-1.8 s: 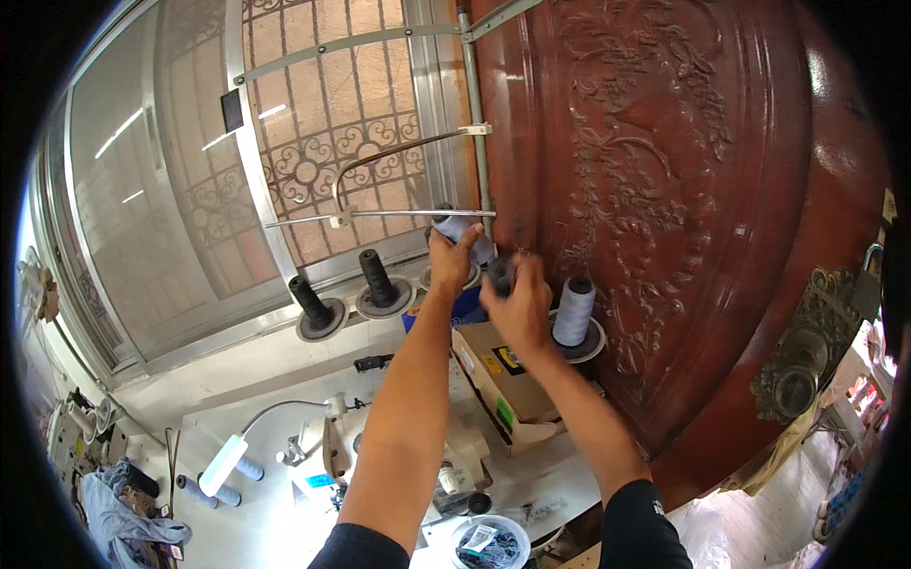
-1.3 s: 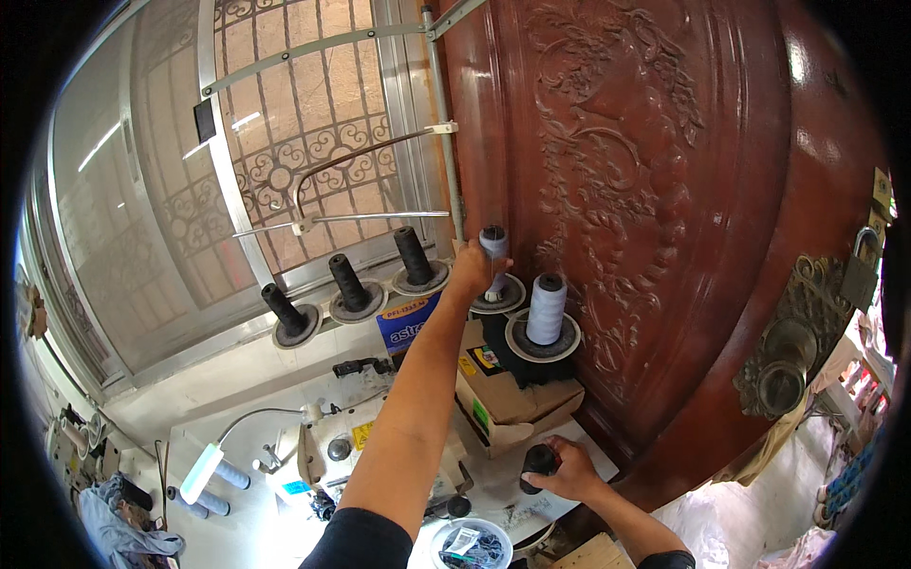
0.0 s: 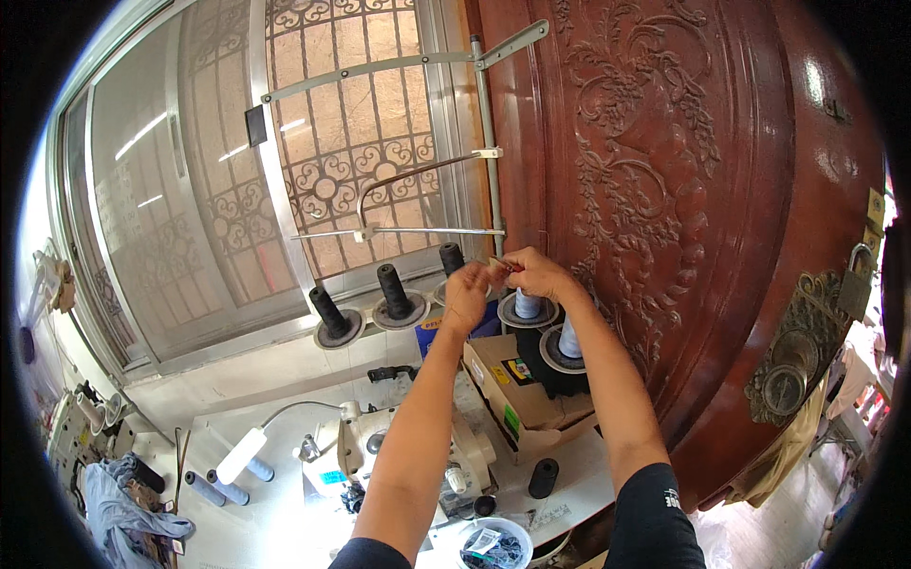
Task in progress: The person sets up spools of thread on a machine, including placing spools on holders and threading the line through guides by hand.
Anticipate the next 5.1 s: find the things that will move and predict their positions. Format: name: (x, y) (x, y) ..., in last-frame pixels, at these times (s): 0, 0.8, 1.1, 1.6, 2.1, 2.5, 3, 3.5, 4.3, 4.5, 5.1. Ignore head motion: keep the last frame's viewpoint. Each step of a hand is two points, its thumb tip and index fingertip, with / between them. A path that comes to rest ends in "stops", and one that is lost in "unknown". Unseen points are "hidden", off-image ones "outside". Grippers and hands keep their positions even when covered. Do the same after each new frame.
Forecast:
red thread snips: (510, 266) (507, 250) (510, 237) (516, 215) hidden hidden hidden hidden hidden hidden hidden
left hand: (494, 271)/(491, 283) (510, 266)/(501, 247) (487, 261)/(493, 269) (464, 245)/(466, 244) (485, 239)/(490, 239) (479, 253)/(486, 253) (496, 253)/(493, 247) (490, 248)/(492, 244) (491, 254)/(492, 244) (474, 278)/(473, 266) (497, 265)/(484, 240)
right hand: (508, 279)/(500, 279) (504, 257)/(508, 255) (501, 253)/(507, 254) (498, 222)/(498, 231) (502, 242)/(503, 243) (508, 241)/(507, 236) (506, 243)/(506, 236) (501, 243)/(501, 241) (508, 249)/(506, 246) (520, 250)/(513, 243) (516, 252)/(512, 246)

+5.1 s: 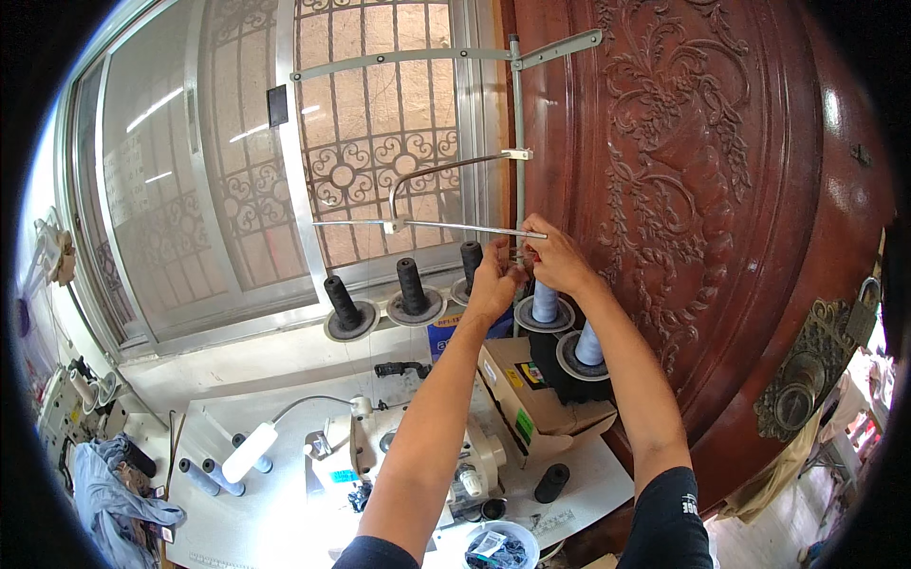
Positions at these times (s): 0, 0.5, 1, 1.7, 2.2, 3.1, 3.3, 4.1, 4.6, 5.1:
black thread spool: (552, 482) (552, 482) (552, 482) (552, 482) (552, 482) (552, 482) (552, 482) (569, 476) (440, 567) (133, 466)
red thread snips: hidden hidden hidden (541, 304) (547, 302) (513, 291) (509, 286) hidden hidden hidden
left hand: (518, 268)/(506, 242) (507, 282)/(509, 276) (516, 299)/(523, 293) (506, 300)/(512, 301) (506, 299)/(515, 301) (500, 302)/(508, 304) (503, 305)/(510, 307) (607, 373)/(612, 368) outside/(436, 551) (145, 466)/(131, 460)
right hand: (539, 256)/(535, 250) (544, 251)/(538, 244) (533, 255)/(536, 247) (521, 305)/(522, 304) (529, 303)/(542, 297) (521, 297)/(529, 290) (518, 292)/(526, 289) (554, 482)/(567, 456) outside/(456, 531) outside

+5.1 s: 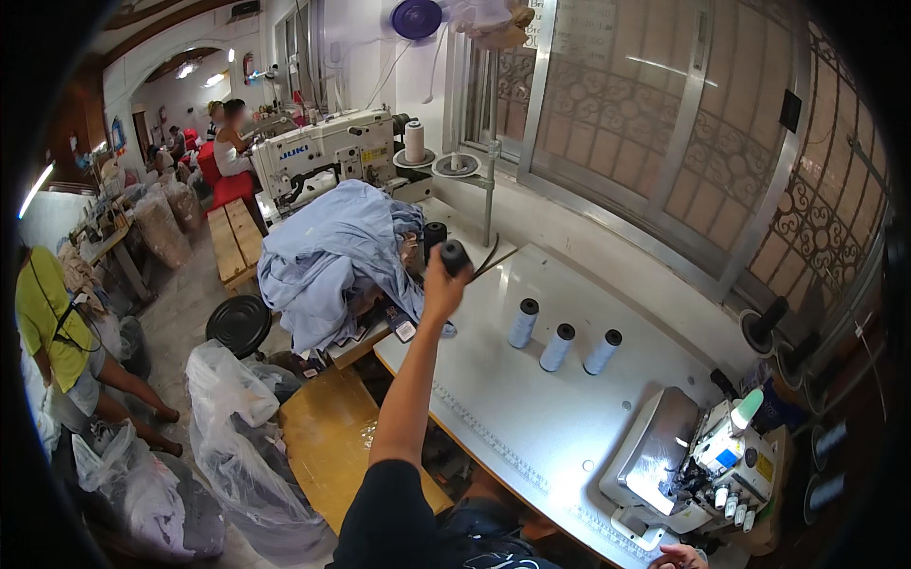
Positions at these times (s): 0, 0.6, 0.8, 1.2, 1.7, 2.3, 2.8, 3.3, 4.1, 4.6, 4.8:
light blue thread spool: (524, 323) (524, 323) (524, 323) (515, 314) (637, 493) (641, 505) (631, 513) (635, 501) (622, 518) stops
red thread snips: hidden (658, 551) (663, 557) (652, 564) (652, 524) (659, 536) (658, 529) (661, 529) (643, 556) (644, 551) (657, 547)
left hand: (471, 271)/(454, 251) (456, 259)/(434, 246) (521, 309)/(516, 275) (520, 324)/(515, 309) (628, 495)/(629, 488) (629, 495)/(646, 463) (625, 507)/(632, 503) (611, 469)/(601, 479) (607, 509)/(625, 493) (604, 468)/(607, 467) (588, 438)/(589, 444)
right hand: (665, 565)/(662, 553) (651, 555)/(654, 545) (648, 561)/(656, 543) (635, 566)/(643, 552) (631, 520)/(636, 503) (632, 536)/(641, 513) (649, 529)/(635, 520) (651, 527)/(640, 516) (615, 541)/(646, 526) (612, 543)/(644, 530) (631, 539)/(651, 526)

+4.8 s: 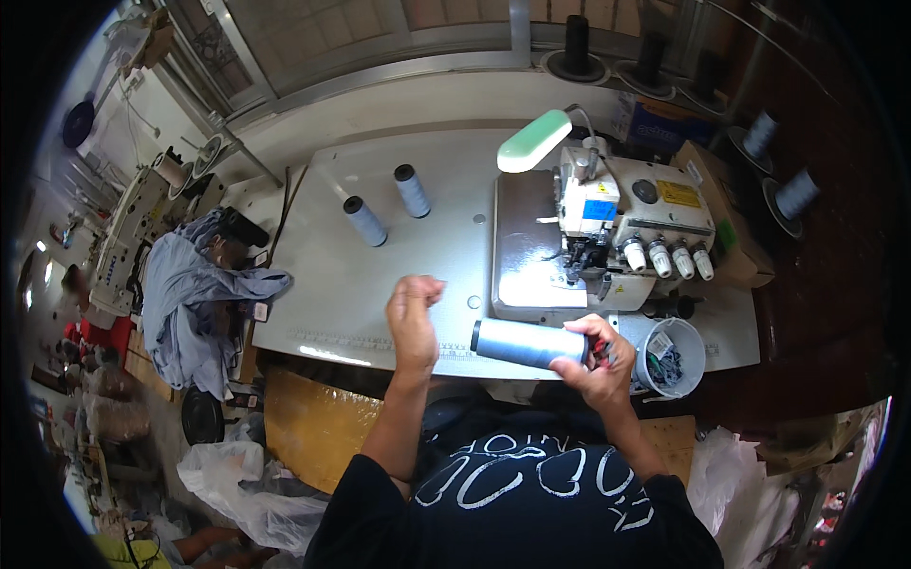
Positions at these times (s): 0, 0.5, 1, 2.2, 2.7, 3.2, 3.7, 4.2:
light blue thread spool: (530, 343) (546, 320) (539, 312) (654, 76) (695, 76) (721, 60) (738, 55) (724, 57)
red thread snips: (599, 350) (622, 323) (598, 340) (736, 284) (740, 240) (718, 210) (720, 179) (702, 90)
left hand: (428, 285)/(435, 290) (559, 362)/(567, 329) (514, 339)/(518, 337) (631, 95)/(606, 88) (676, 89)/(658, 84) (706, 77)/(694, 60) (728, 68)/(719, 63) (695, 70)/(680, 72)
right hand: (558, 358)/(573, 330) (601, 316)/(591, 319) (549, 353)/(567, 320) (748, 272)/(739, 266) (746, 215)/(736, 228) (718, 184)/(712, 197) (722, 156)/(716, 175) (699, 91)/(706, 96)

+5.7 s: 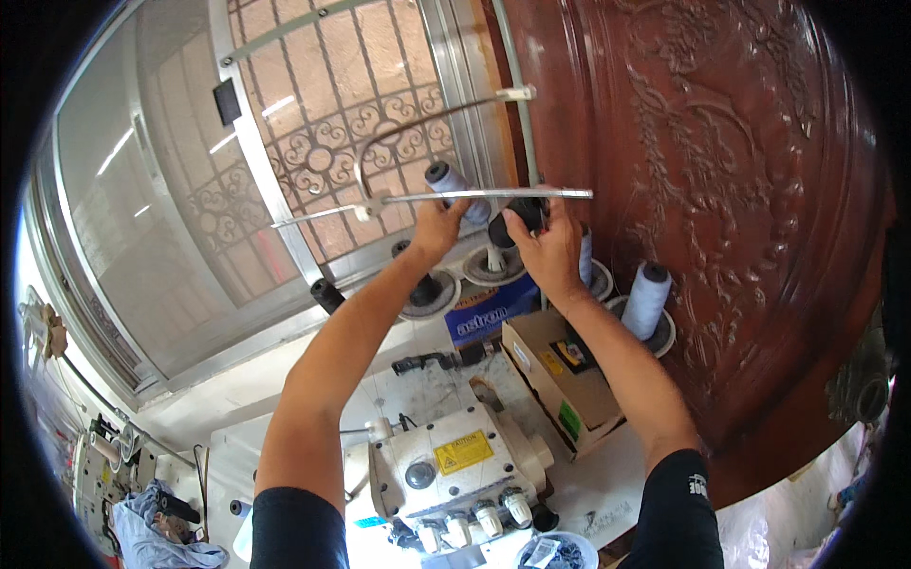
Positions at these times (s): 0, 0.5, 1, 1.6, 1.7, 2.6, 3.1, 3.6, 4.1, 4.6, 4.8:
light blue thread spool: (457, 192) (502, 245) (461, 254) stops
black thread spool: (517, 222) (502, 365) (503, 370) stops
red thread snips: hidden (483, 346) (481, 342) (468, 224) (463, 213) hidden hidden hidden hidden hidden hidden
left hand: (472, 196)/(464, 208) (483, 235)/(472, 234) (450, 265)/(446, 262) (440, 230)/(444, 233) (421, 205)/(423, 210) (423, 210)/(432, 204) (422, 218)/(434, 217) (440, 222)/(442, 213) (437, 213)/(439, 214) stops
right hand: (510, 217)/(531, 198) (493, 361)/(500, 344) (496, 341)/(498, 336) (468, 235)/(450, 227) (458, 223)/(452, 222) (446, 200)/(456, 208) (452, 197)/(459, 196) (451, 206)/(455, 201) stops

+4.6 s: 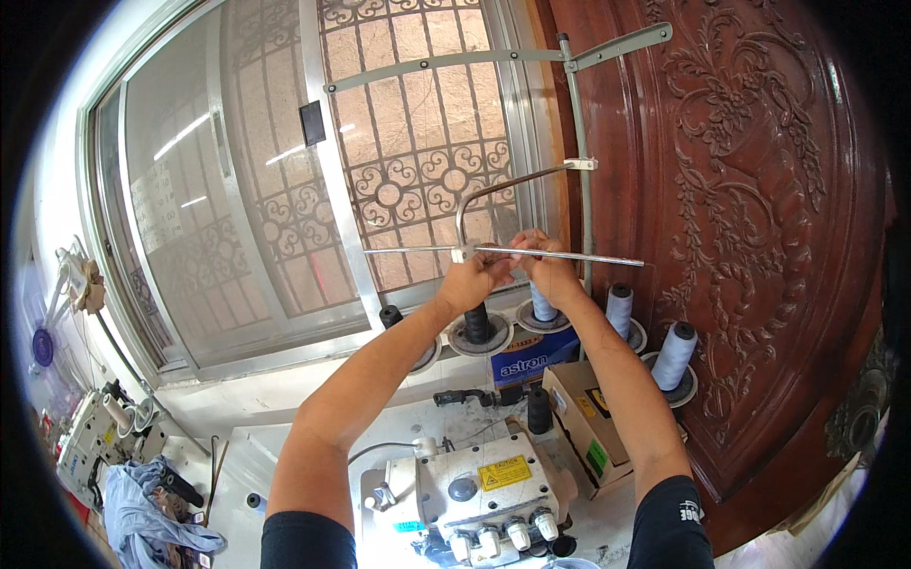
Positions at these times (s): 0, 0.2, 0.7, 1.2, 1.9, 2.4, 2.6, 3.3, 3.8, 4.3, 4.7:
red thread snips: hidden hidden (526, 261) (522, 262) (512, 263) (526, 285) (513, 308) (520, 346) (509, 335) (497, 323) (499, 324)
left hand: (504, 261)/(510, 263) (499, 264)/(504, 266) (463, 310)/(460, 304) (506, 284)/(505, 262) (486, 310)/(494, 305) (457, 323)/(469, 323) (460, 319)/(469, 322) (485, 336)/(500, 333) (477, 335)/(494, 327) (479, 333)/(492, 333) (485, 335)/(496, 336)
right hand: (513, 256)/(518, 255) (513, 257)/(515, 253) (533, 263)/(526, 257) (524, 262)/(522, 258) (517, 270)/(516, 256) (516, 292)/(512, 249) (496, 310)/(493, 308) (499, 349)/(498, 353) (519, 326)/(526, 318) (503, 333)/(516, 329) (504, 327)/(518, 325)

